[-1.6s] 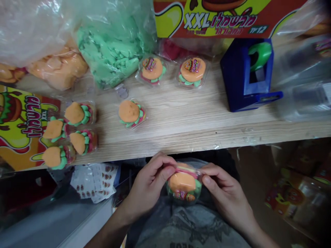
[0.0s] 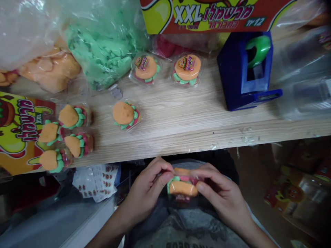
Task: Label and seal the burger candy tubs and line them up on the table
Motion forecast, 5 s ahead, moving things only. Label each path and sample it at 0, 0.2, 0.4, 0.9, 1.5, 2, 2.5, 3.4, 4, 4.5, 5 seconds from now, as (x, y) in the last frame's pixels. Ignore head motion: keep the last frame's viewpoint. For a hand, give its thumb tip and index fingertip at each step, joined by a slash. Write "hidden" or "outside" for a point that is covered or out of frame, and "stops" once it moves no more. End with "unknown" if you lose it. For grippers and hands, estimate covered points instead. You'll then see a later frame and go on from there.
burger candy in clear tub: (183, 187) (182, 190) (183, 185) (184, 153) (183, 155) (177, 140) (181, 131) (177, 140) (166, 128) (162, 93) (163, 91)
burger candy in clear tub: (126, 114) (126, 114) (126, 114) (126, 114) (126, 114) (126, 114) (126, 114) (126, 114) (126, 114) (135, 118) (157, 147)
left hand: (169, 173)/(173, 178) (173, 173)/(177, 182) (167, 164)/(175, 164) (169, 174)/(160, 143) (166, 171)/(158, 129) (161, 139)/(160, 119) (163, 133)/(158, 110) (151, 136)/(159, 120) (136, 131)/(145, 123) (106, 101)/(108, 102) (118, 127)/(101, 104)
right hand: (196, 183)/(191, 177) (194, 183)/(188, 181) (200, 175)/(194, 175) (198, 180)/(202, 179) (284, 93)/(273, 87) unknown

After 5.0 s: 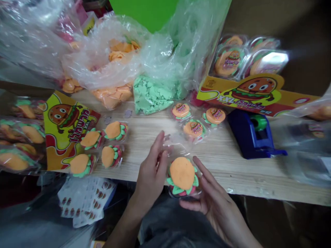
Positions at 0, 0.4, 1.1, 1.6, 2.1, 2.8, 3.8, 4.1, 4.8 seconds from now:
burger candy in clear tub: (183, 176) (192, 175) (191, 185) (201, 173) (204, 173) (201, 193) (192, 206) (191, 217) (191, 227)
left hand: (166, 153)/(159, 133) (181, 196)/(191, 169) (187, 219)/(206, 204) (183, 206)/(179, 178) (180, 183)/(184, 179) (179, 183)/(179, 177) (185, 185)/(191, 195) (191, 203)/(196, 213) (207, 219)/(207, 227)
right hand: (202, 174)/(193, 158) (211, 173)/(200, 159) (217, 173)/(201, 162) (222, 173)/(213, 155) (227, 183)/(225, 161) (236, 200)/(235, 191) (218, 214)/(210, 205) (213, 223)/(206, 215) (209, 243)/(205, 238)

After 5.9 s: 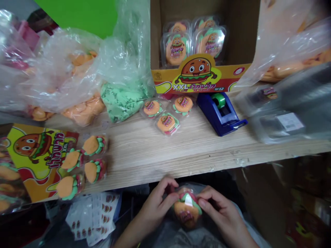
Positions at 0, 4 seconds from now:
burger candy in clear tub: (187, 207) (161, 146)
left hand: (178, 192)/(179, 189) (120, 145)/(145, 130)
right hand: (198, 199)/(196, 206) (179, 188)/(189, 202)

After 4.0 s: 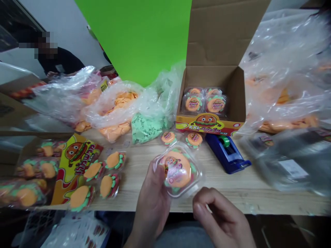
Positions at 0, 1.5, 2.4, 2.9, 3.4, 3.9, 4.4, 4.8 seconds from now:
burger candy in clear tub: (177, 171) (153, 164) (151, 149) stops
burger candy in clear tub: (109, 185) (109, 185) (128, 196) (133, 204) (164, 209) (174, 197) (172, 193) (176, 194)
burger candy in clear tub: (115, 161) (113, 162) (125, 165) (130, 168) (123, 168) stops
left hand: (160, 163)/(171, 156) (127, 161)/(119, 154) (133, 162)/(117, 153) (137, 168)/(128, 155) (131, 167)/(118, 155) (156, 190)/(158, 169) (170, 200)/(149, 171) (162, 188)/(161, 171)
right hand: (192, 205)/(199, 221) (161, 172)/(154, 175) (125, 184)/(124, 185) (131, 185)/(133, 194) (164, 184)/(170, 196) (189, 181)/(181, 177) (182, 212)/(182, 184) (187, 200)/(184, 183)

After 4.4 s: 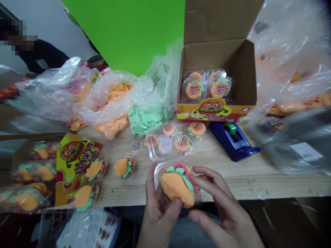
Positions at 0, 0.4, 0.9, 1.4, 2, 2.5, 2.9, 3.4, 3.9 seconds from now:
burger candy in clear tub: (178, 186) (178, 186) (178, 185) (179, 183) (183, 177) (188, 169) (186, 162) (189, 162) (185, 165)
left hand: (177, 196)/(151, 166) (167, 185)/(165, 166) (165, 179)/(161, 155) (158, 170)/(155, 151) (161, 185)/(163, 173) (169, 190)/(176, 178) (170, 189)/(177, 177) (171, 193)/(185, 181) (171, 186)/(162, 161)
right hand: (191, 208)/(190, 180) (195, 193)/(191, 177) (194, 200)/(189, 183) (191, 196)/(186, 170) (191, 189)/(183, 169) (192, 177)/(191, 163) (199, 176)/(194, 165) (208, 167)/(211, 162) (206, 169)/(201, 160)

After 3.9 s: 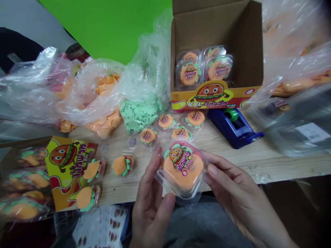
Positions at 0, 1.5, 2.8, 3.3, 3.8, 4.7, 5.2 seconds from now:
burger candy in clear tub: (182, 169) (196, 169) (199, 191) (193, 194) (205, 221) (192, 223) (207, 219)
left hand: (169, 187)/(157, 161) (167, 187)/(162, 157) (169, 189)/(177, 181) (167, 181)/(167, 172) (196, 211)/(202, 216) (181, 205)/(185, 209) (190, 211)/(193, 210)
right hand: (208, 165)/(202, 154) (205, 184)/(205, 158) unknown

